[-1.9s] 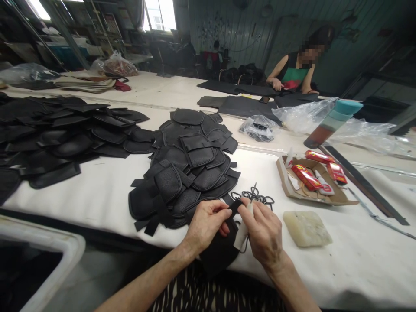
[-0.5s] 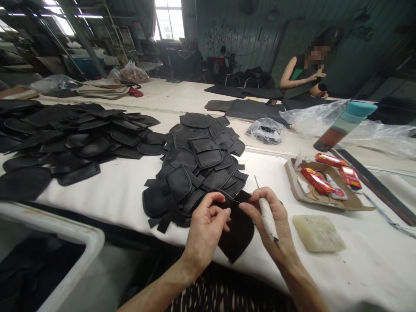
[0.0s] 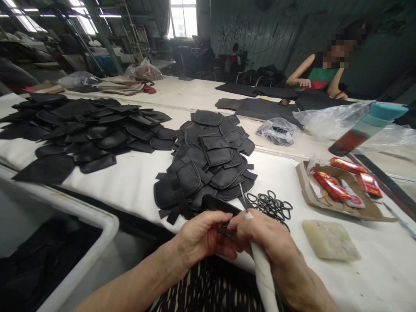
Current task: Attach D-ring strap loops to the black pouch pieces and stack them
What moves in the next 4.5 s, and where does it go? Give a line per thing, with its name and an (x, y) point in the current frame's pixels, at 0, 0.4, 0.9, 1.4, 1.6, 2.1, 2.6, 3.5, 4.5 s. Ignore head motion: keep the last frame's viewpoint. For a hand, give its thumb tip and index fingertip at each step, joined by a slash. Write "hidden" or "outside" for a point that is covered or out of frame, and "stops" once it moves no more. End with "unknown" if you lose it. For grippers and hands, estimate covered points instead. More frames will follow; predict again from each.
awl with white wrapped handle: (260, 260) (262, 276) (255, 266) (248, 229) (241, 227) (238, 223) (237, 221) (260, 215) (260, 210)
black pouch piece with strap: (222, 217) (228, 235) (224, 222) (219, 202) (217, 200) (217, 201) (217, 201) (218, 207) (220, 206)
left hand: (235, 217)/(240, 230) (235, 228)/(231, 233) (228, 216)/(229, 221) (227, 197)/(232, 208) (221, 195)/(230, 204) (228, 206)/(233, 214) (228, 203)/(231, 215) (222, 205)/(227, 215) (224, 205)/(227, 215)
right hand: (243, 235)/(242, 254) (247, 264)/(243, 281) (238, 240)/(238, 255) (234, 212)/(236, 210) (230, 213)/(233, 214) (233, 211)/(233, 214) (231, 210)/(233, 212) (239, 200)/(249, 202) (240, 197)/(248, 198)

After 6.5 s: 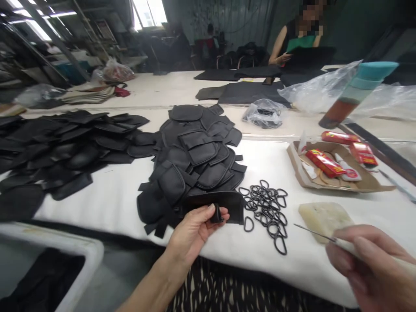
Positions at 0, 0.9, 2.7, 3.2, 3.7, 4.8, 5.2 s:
awl with white wrapped handle: (348, 247) (260, 220) hidden hidden hidden (250, 241) (247, 232)
black pouch piece with strap: (213, 207) (210, 207) (164, 174) hidden hidden hidden hidden
black pouch piece with strap: (164, 192) (164, 192) (164, 192) (164, 192) (164, 192) (217, 238) (216, 241)
left hand: (215, 207)/(218, 209) (214, 210)/(221, 212) (162, 175)/(173, 175) (126, 143)/(130, 148) (151, 224)/(178, 217) (215, 205)/(208, 216) (215, 209)/(216, 217)
right hand: (344, 237)/(339, 241) (235, 208)/(236, 217) unknown

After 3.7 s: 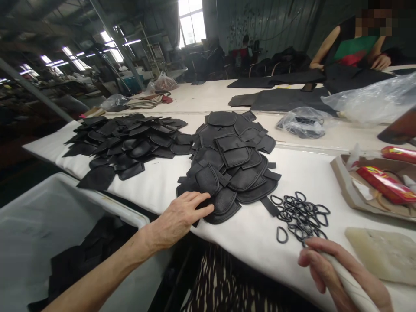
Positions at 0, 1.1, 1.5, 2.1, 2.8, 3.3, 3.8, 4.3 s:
awl with white wrapped handle: hidden (283, 247) (280, 238) (283, 230) (281, 232) (277, 228) (288, 248) (299, 242)
black pouch piece with strap: (200, 185) (246, 236) (245, 239) (249, 241) (249, 242) (249, 242) (249, 242) (257, 251)
left hand: (192, 208)/(213, 207) (249, 204)/(243, 212) (249, 207)/(249, 215) (248, 207)/(252, 215) (247, 207)/(253, 212) (247, 207)/(253, 213) (247, 207)/(252, 211) (256, 212)/(257, 226)

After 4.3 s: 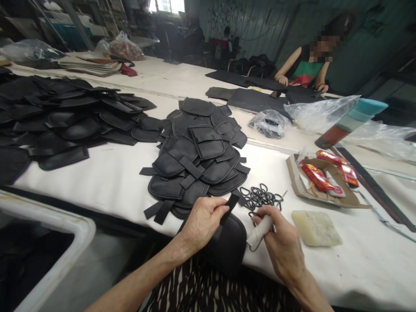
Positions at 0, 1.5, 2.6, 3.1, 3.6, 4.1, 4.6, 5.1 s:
awl with white wrapped handle: (261, 230) (255, 216) (253, 224) (254, 222) (251, 244) (234, 274) (239, 246) (239, 246)
black pouch piece with strap: (225, 243) (236, 243) (233, 241) (236, 240) (225, 210) (225, 215) (220, 210) (220, 214)
black D-ring: (254, 216) (243, 198) (236, 209) (233, 204) hidden hidden hidden hidden
left hand: (227, 206)/(227, 219) (236, 210)/(243, 219) (236, 210)/(242, 205) (233, 210)/(235, 201) (223, 208)/(235, 230) (230, 216)/(229, 224) (221, 213)/(230, 218) (228, 224)/(234, 225)
right hand: (258, 215)/(257, 214) (251, 202)/(248, 206) (243, 211)/(246, 210) (240, 208)/(248, 210) (238, 220)/(243, 227) (231, 248)/(223, 264) (230, 225)/(233, 229) (231, 227)/(234, 233)

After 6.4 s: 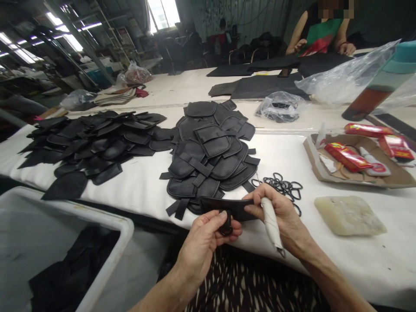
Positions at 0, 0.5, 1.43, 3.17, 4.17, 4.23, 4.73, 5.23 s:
awl with white wrapped handle: (271, 223) (271, 215) (267, 210) outside (282, 217) (282, 217) (270, 215) (286, 230)
black pouch piece with strap: (229, 210) (230, 207) (227, 207) (225, 196) (225, 200) (224, 200) (224, 200) (226, 203)
left hand: (228, 211)/(232, 218) (231, 211)/(233, 217) (229, 211)/(229, 218) (225, 205)/(229, 204) (227, 206)/(230, 208) (226, 206)/(230, 208) (225, 206)/(232, 209) (224, 205)/(227, 210)
right hand: (248, 207)/(256, 208) (247, 203)/(255, 202) (244, 201)/(254, 201) (373, 211)/(379, 234) (253, 205)/(256, 214) (252, 205)/(254, 213) (243, 205)/(246, 213) (250, 221)/(253, 224)

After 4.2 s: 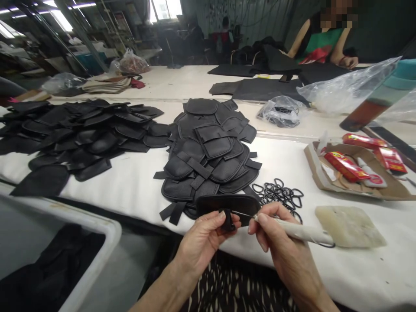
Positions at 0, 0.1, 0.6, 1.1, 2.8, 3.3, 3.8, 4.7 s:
awl with white wrapped handle: (291, 230) (290, 229) (277, 226) (295, 244) hidden hidden (362, 272) (306, 263)
black pouch piece with strap: (227, 206) (226, 206) (226, 207) (228, 210) (230, 218) (112, 100) hidden hidden
black pouch piece with strap: (185, 161) (185, 161) (185, 161) (185, 161) (185, 161) (185, 161) (187, 161) (230, 224)
left hand: (229, 214)/(232, 215) (229, 214)/(232, 215) (228, 213)/(234, 216) (226, 212)/(229, 217) (222, 217)/(228, 222) (107, 105)/(115, 100) (198, 173)/(205, 168) (250, 203)/(244, 202)
right hand: (259, 215)/(261, 224) (258, 214)/(259, 223) (248, 214)/(250, 222) (254, 231)/(257, 234) unknown

